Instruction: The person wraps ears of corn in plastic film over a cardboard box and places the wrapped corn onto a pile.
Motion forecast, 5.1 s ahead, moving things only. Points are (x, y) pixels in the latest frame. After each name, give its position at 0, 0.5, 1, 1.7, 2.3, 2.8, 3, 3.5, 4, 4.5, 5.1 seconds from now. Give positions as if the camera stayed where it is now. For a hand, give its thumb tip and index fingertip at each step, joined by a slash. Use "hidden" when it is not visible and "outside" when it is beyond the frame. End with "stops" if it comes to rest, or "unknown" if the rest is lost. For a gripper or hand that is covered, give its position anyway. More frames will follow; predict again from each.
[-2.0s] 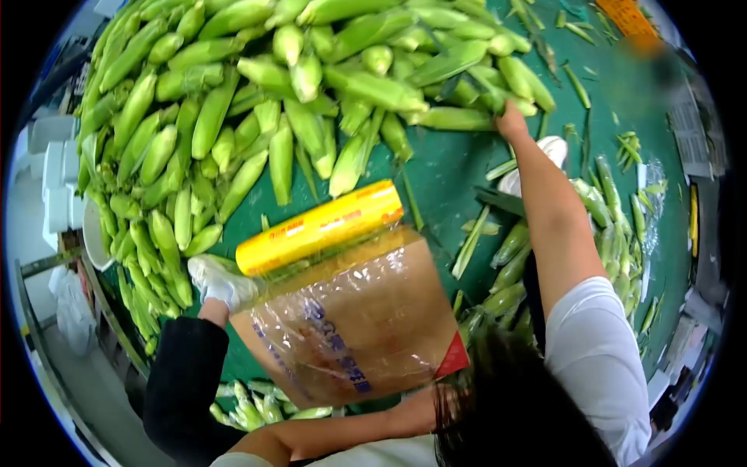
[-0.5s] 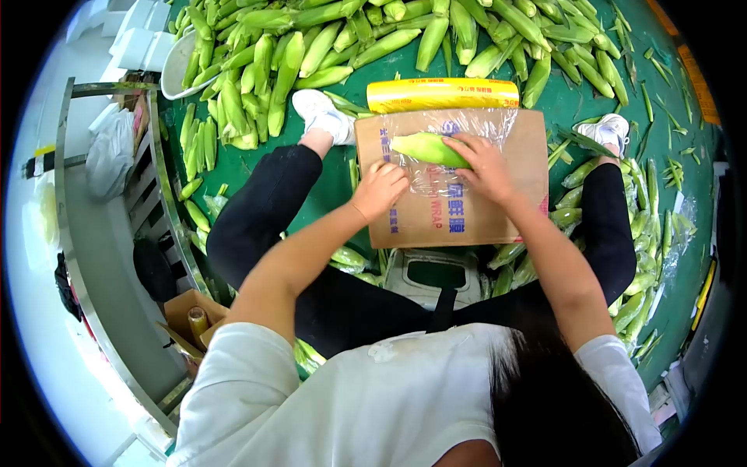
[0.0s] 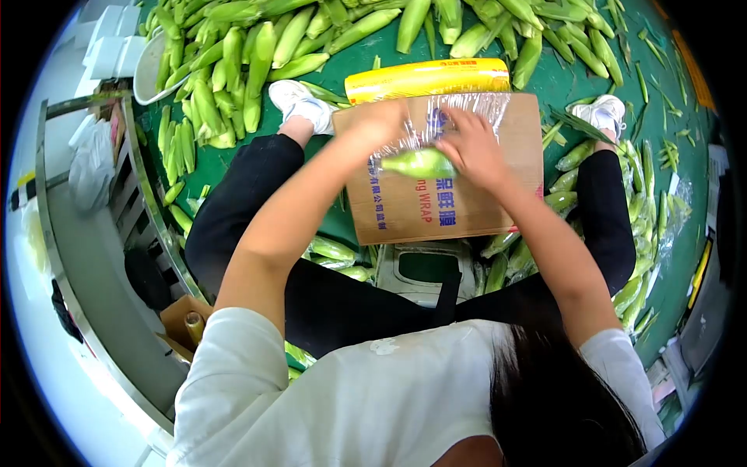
green ear of corn: (427, 163) (446, 157) (488, 300) (571, 293) hidden hidden hidden hidden hidden hidden hidden
green ear of corn: (526, 62) (526, 62) (526, 62) (526, 62) (529, 57) (570, 68) (477, 122) (436, 125) (436, 132) (423, 135) (439, 192)
left hand: (402, 135)/(398, 115) (484, 123)/(491, 120) (476, 175)/(493, 152) (548, 302)/(546, 281) (516, 258)/(538, 247) (444, 109)/(481, 82) (449, 125)/(476, 87) (431, 145)/(435, 111) (425, 145)/(440, 119) (397, 185)/(400, 163) (406, 178)/(406, 166)
right hand: (441, 147)/(441, 134) (429, 176)/(422, 138) (480, 306)/(461, 298) (579, 320)/(595, 281) (524, 66)/(542, 62) (559, 101)/(554, 100) (529, 147)/(527, 121) (475, 167)/(480, 165) (537, 193)/(540, 200) (441, 153)/(432, 123) (452, 189)/(445, 163)

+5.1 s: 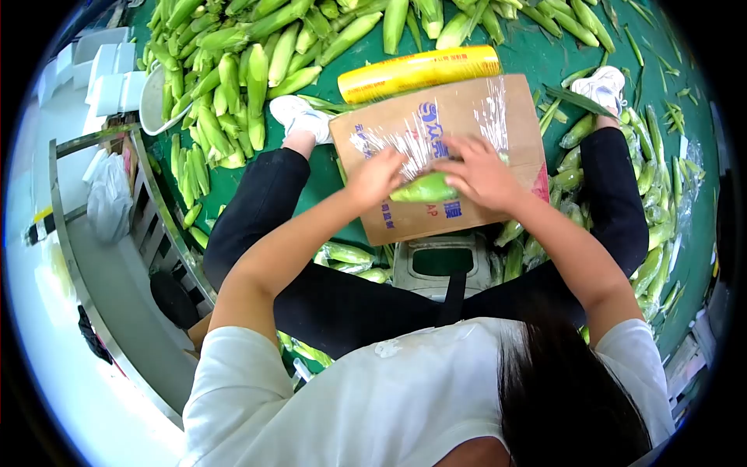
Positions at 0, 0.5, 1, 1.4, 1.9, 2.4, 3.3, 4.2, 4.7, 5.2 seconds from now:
green ear of corn: (438, 186) (435, 150) (504, 308) (556, 297) (662, 202) hidden hidden hidden hidden hidden
green ear of corn: hidden hidden hidden hidden hidden outside (447, 136) (445, 169) (438, 118) (475, 292)
left hand: (404, 177)/(403, 165) (468, 114)/(482, 95) (480, 160)/(498, 140) (530, 259)/(569, 252) (493, 171)/(499, 133) (530, 234)/(530, 236) (428, 157)/(449, 120) (409, 166)/(412, 157) (436, 63)/(448, 53) (475, 163)/(497, 148)
right hand: (449, 181)/(439, 156) (421, 171)/(409, 137) (483, 326)/(468, 296) (553, 287)/(529, 286) (648, 232)/(668, 216) outside (540, 149)/(541, 152) (467, 165)/(448, 149) (422, 144)/(419, 109) (469, 312)/(463, 291)

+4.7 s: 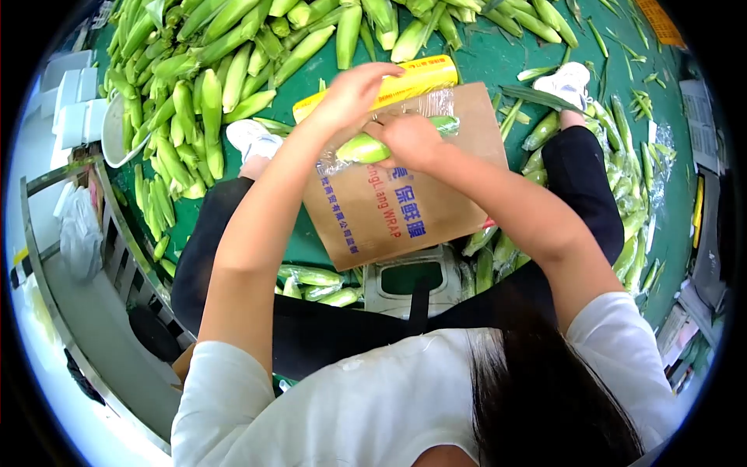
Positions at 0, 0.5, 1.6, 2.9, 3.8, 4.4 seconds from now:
green ear of corn: (394, 139) (446, 313) (633, 222) hidden hidden hidden
green ear of corn: hidden hidden hidden (494, 17) (387, 162) (394, 190)
left hand: (389, 82)/(401, 70) (436, 181)/(458, 163) (475, 169)/(482, 133) (479, 127)/(470, 96) (371, 235)/(379, 215) (372, 172)/(361, 156)
right hand: (380, 168)/(374, 131) (441, 335)/(434, 311) (624, 241)/(644, 225) (489, 46)/(502, 34) (395, 176)/(382, 150) (396, 183)/(389, 157)

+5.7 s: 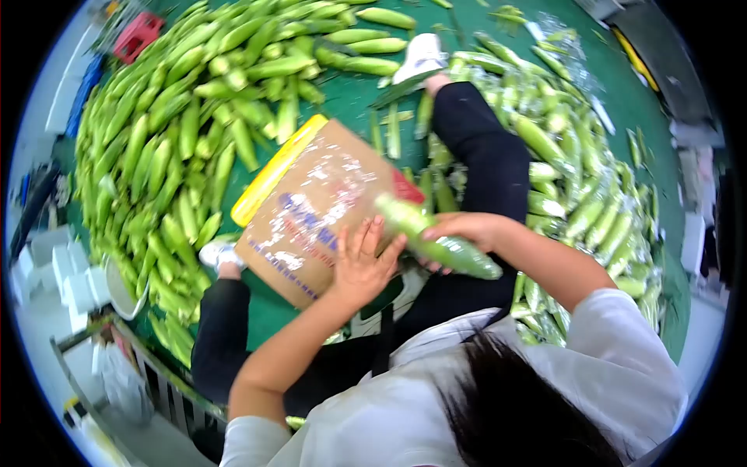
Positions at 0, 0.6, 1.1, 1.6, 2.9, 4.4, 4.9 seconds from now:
green ear of corn: (441, 238) (550, 121) hidden hidden hidden hidden hidden
green ear of corn: hidden hidden (324, 55) (293, 200) (286, 207) (551, 148) hidden
left hand: (390, 255)/(403, 233) (373, 205)/(367, 178) (339, 187)/(336, 160) (293, 223)/(283, 192) (212, 194)/(204, 181) (368, 187)/(361, 157) (410, 241)/(418, 226)
right hand: (422, 233)/(415, 248) (547, 133)/(555, 103) (330, 64)/(338, 50) (360, 187)/(368, 175) (273, 202)/(271, 190) (560, 176)/(575, 147) (392, 17)/(406, 9)

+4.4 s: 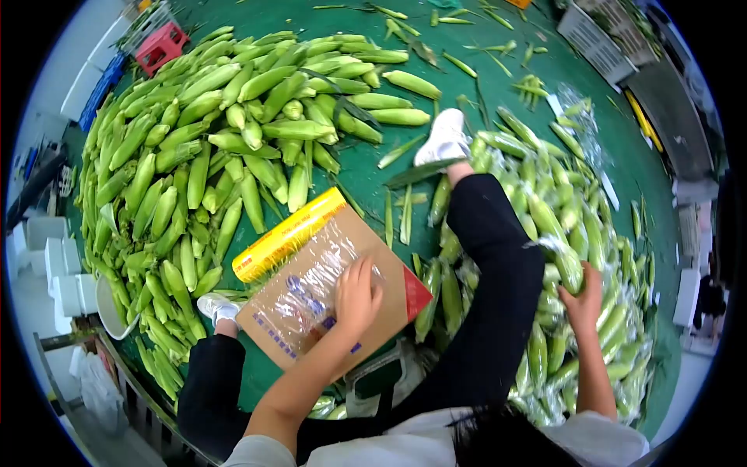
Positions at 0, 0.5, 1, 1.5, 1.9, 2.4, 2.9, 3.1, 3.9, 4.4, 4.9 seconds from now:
pale green ear of corn: (412, 84) (406, 80) (325, 168) (311, 294) (302, 295) (300, 297) (315, 316) (326, 336) (341, 346) (433, 383) (447, 365)
left hand: (382, 289)/(379, 259) (416, 341)/(425, 327) (329, 215)/(319, 205) (304, 317)/(288, 291) (300, 316)/(284, 292) (299, 308)/(281, 286) (284, 355)/(282, 352) (307, 341)/(302, 334) (340, 288)/(347, 269) (391, 381)/(406, 368) (417, 388)/(425, 364)
right hand: (567, 287)/(586, 259) (419, 83)/(434, 74) (370, 169)/(366, 181) (383, 286)/(388, 288) (369, 287)/(384, 282) (303, 301)/(304, 295) (338, 315)/(302, 310) (337, 336)/(320, 328) (351, 358)/(339, 345) (424, 388)/(412, 385) (479, 386)/(462, 350)

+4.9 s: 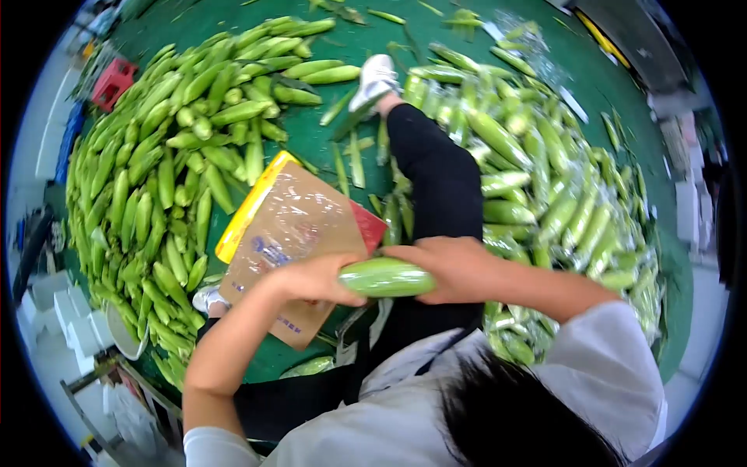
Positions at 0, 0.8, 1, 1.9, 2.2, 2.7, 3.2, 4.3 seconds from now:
green ear of corn: (331, 75) (320, 82) (309, 96) (256, 265) (261, 262) (263, 260) (294, 280) (492, 175)
left hand: (360, 303)/(369, 280) (329, 235)/(326, 212) (295, 223)/(291, 197) (285, 296)/(270, 281) (263, 303)/(261, 300) (228, 239)/(226, 231) (291, 236)/(293, 218) (292, 223)/(282, 207)
right hand: (426, 294)/(390, 252) (338, 93)/(344, 74) (325, 118)/(341, 109) (277, 261)/(257, 251) (289, 254)/(257, 255) (241, 239)/(236, 224) (304, 302)/(297, 291) (496, 210)/(505, 177)

